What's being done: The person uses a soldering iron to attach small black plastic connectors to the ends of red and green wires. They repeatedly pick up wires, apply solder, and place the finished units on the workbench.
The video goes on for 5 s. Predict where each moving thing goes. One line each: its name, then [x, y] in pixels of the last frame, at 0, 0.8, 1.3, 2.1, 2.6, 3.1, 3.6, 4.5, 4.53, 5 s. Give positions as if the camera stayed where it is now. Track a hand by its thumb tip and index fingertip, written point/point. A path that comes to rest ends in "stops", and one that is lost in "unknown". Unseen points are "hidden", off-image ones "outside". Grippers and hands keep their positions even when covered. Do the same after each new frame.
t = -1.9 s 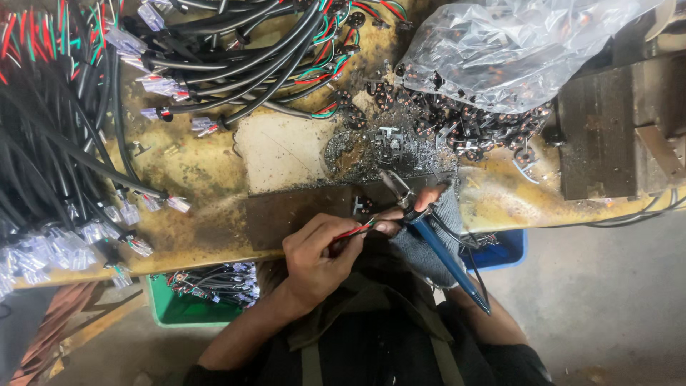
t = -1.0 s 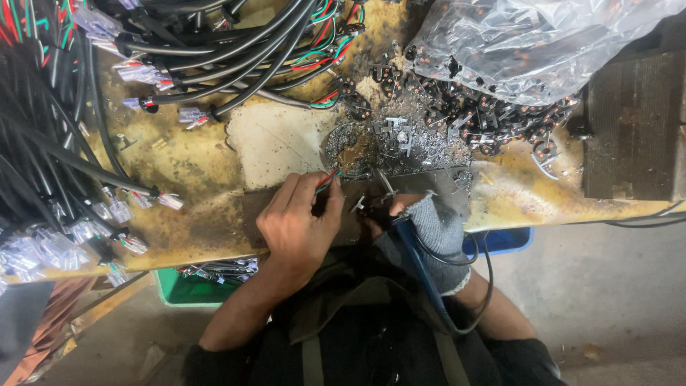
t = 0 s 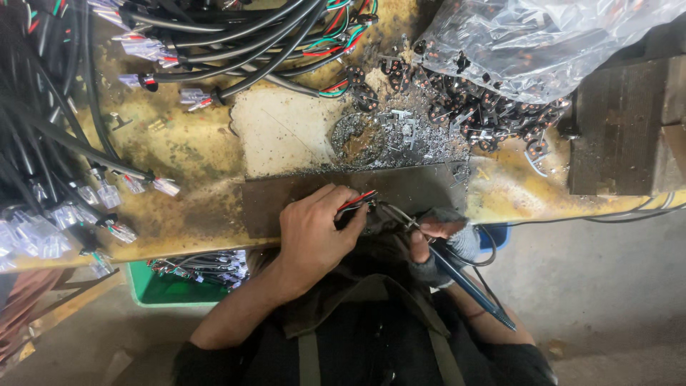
blue-handled soldering iron: [445, 261] [428, 272] [430, 278] [442, 268] [419, 257] [414, 262] [427, 232] [423, 241] [424, 240] [430, 241]
black cable with red and green wires: [349, 206] [357, 203] [359, 206] [360, 204] [359, 202] [361, 205] [358, 208] [364, 201] [364, 201] [328, 197]
left hand: [364, 207]/[356, 199] [368, 205]/[359, 199] [369, 206]/[359, 200] [370, 206]/[359, 199] [370, 205]/[359, 198] [371, 206]/[362, 197] [368, 217]/[360, 198] [367, 209]/[365, 197] [368, 209]/[366, 197] [341, 176]/[334, 180]
right hand: [410, 232]/[403, 241] [408, 237]/[412, 241] [413, 235]/[411, 237] [422, 240]/[425, 236] [401, 237]/[404, 229] [396, 245]/[391, 233] [374, 203]/[381, 200] [385, 211]/[377, 202] [382, 211]/[377, 203] [382, 215]/[382, 212]

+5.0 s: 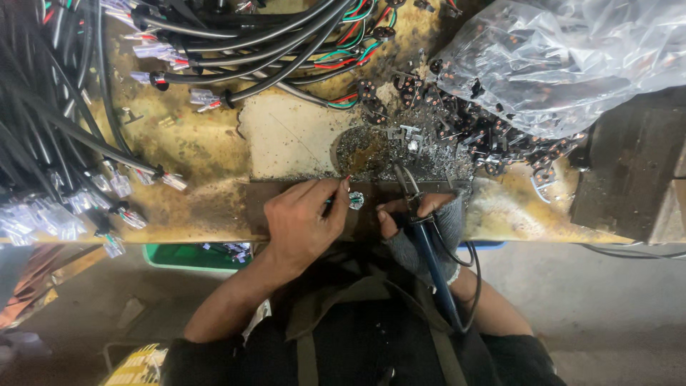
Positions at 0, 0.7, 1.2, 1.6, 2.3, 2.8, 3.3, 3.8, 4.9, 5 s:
blue-handled soldering iron: [428, 247] [415, 250] [397, 247] [401, 247] [419, 265] [432, 269] [430, 268] [441, 268] [445, 267] [430, 271]
black cable with red and green wires: [330, 202] [343, 205] [353, 217] [336, 217] [346, 217] stops
small round black connector: [356, 199] [362, 212] hidden hidden [365, 217] stops
left hand: [344, 182]/[338, 185] [358, 194]/[345, 205] [362, 216]/[361, 210] [351, 213]/[343, 211] [362, 211]/[350, 214] stops
right hand: [383, 216]/[384, 212] [387, 222]/[397, 223] [372, 220]/[391, 207] [367, 223]/[384, 211] [391, 236]/[402, 236] [404, 238]/[413, 234] [401, 235]/[409, 229] [404, 236]/[413, 230] [404, 236]/[415, 232] [398, 236]/[409, 231]

